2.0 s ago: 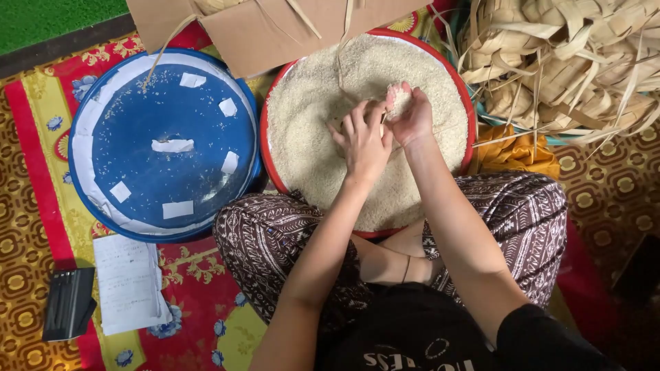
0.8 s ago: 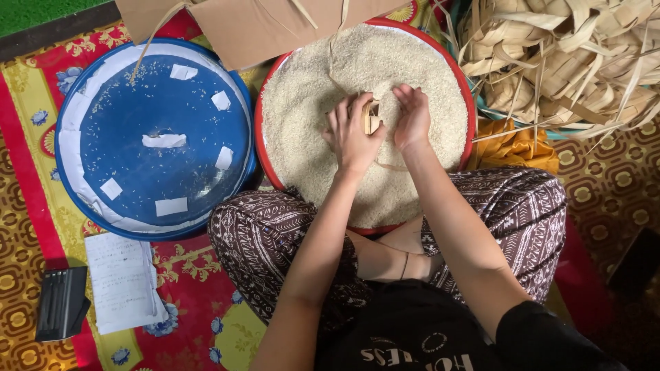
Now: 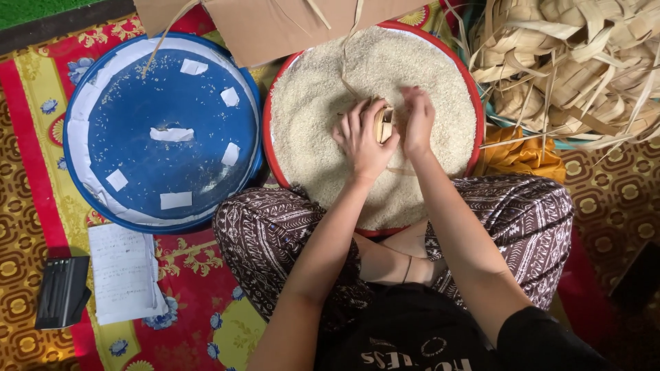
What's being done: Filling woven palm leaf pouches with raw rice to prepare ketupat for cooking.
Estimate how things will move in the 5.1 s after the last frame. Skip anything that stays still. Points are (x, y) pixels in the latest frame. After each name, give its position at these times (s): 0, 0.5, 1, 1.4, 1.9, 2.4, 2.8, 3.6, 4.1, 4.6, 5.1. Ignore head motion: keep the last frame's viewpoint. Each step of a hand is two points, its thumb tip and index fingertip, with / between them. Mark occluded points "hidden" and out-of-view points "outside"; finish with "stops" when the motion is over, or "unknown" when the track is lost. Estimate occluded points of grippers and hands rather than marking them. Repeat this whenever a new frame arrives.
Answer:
right hand: (412, 93)/(401, 88) (433, 72)/(415, 76) (412, 98)/(398, 94) (429, 73)/(416, 82) (403, 90)/(392, 89) (419, 69)/(391, 78) (403, 99)/(394, 90) (409, 95)/(399, 92) (431, 71)/(411, 76) (405, 97)/(398, 96) (440, 76)/(422, 77)

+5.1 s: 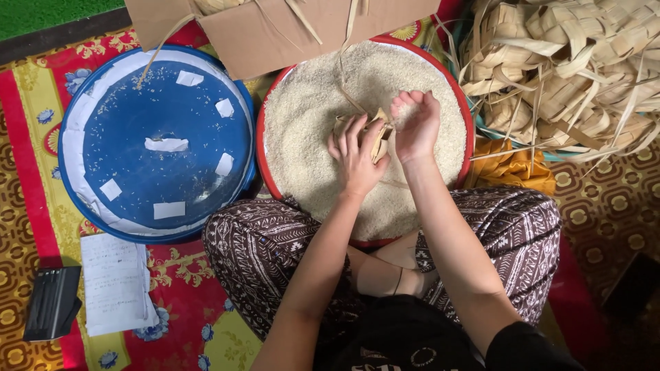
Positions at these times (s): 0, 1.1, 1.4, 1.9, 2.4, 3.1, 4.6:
right hand: (432, 92)/(415, 93) (424, 85)/(402, 93) (401, 105)/(392, 103) (431, 88)/(414, 90) (401, 108)/(396, 106) (418, 91)/(401, 96) (435, 104)/(421, 100)

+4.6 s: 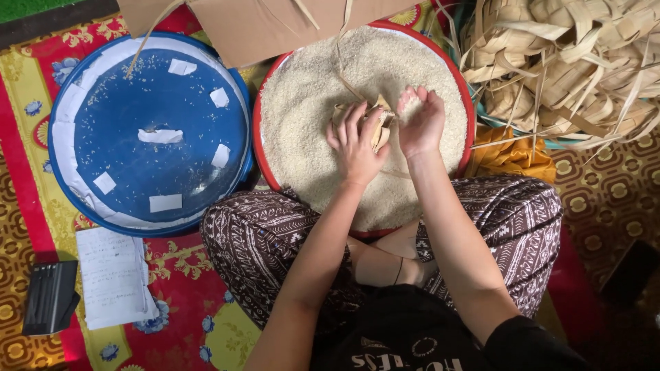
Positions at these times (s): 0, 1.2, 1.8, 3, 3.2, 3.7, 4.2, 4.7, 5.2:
left hand: (384, 137)/(382, 106) (386, 137)/(383, 105) (385, 139)/(383, 107) (386, 141)/(378, 106) (387, 141)/(379, 106) (384, 133)/(370, 97) (386, 134)/(374, 101) stops
right hand: (434, 91)/(420, 87) (420, 77)/(396, 78) (434, 98)/(424, 95) (419, 80)/(395, 85) (420, 86)/(399, 83) (427, 87)/(413, 81) (405, 94)/(397, 90) (429, 81)/(415, 81) (404, 91)/(389, 90)

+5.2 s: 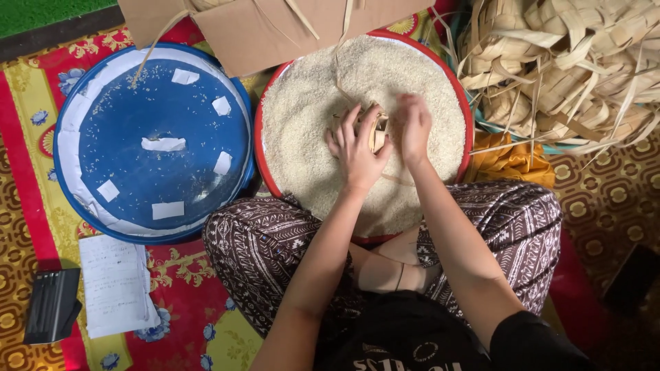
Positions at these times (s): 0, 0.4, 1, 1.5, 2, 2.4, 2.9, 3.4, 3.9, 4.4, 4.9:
right hand: (406, 100)/(391, 99) (431, 90)/(414, 88) (405, 109)/(399, 103) (418, 85)/(396, 89) (401, 106)/(399, 103) (428, 85)/(411, 86) (395, 116)/(392, 105) (428, 83)/(412, 85) (398, 107)/(391, 99) (418, 77)/(392, 85) (422, 106)/(407, 101)

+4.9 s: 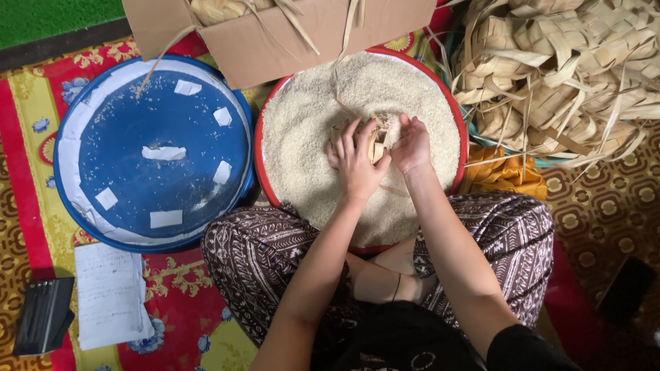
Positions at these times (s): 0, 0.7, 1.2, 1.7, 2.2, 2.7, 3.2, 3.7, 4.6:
right hand: (417, 117)/(402, 112) (401, 113)/(390, 109) (406, 90)/(385, 98) (422, 113)/(408, 106) (407, 94)/(388, 94) (423, 113)/(411, 110) (405, 91)/(387, 92) (423, 101)/(410, 99) (424, 103)/(412, 102)

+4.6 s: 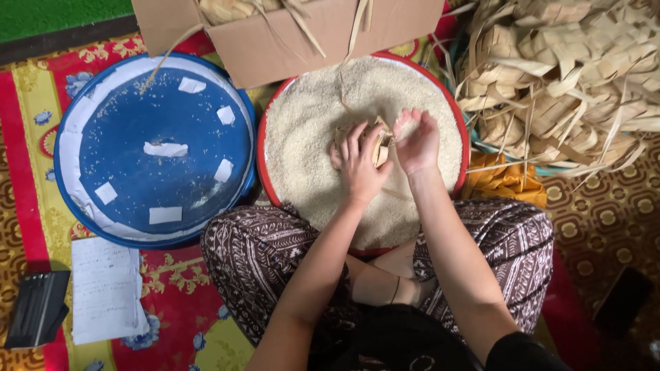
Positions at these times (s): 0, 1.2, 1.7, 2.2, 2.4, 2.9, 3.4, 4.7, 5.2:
right hand: (429, 110)/(416, 109) (414, 99)/(391, 106) (421, 122)/(412, 121) (417, 100)/(399, 99) (404, 121)/(399, 115) (427, 104)/(410, 100) (410, 124)/(399, 118) (423, 104)/(406, 97) (403, 166)/(400, 145)

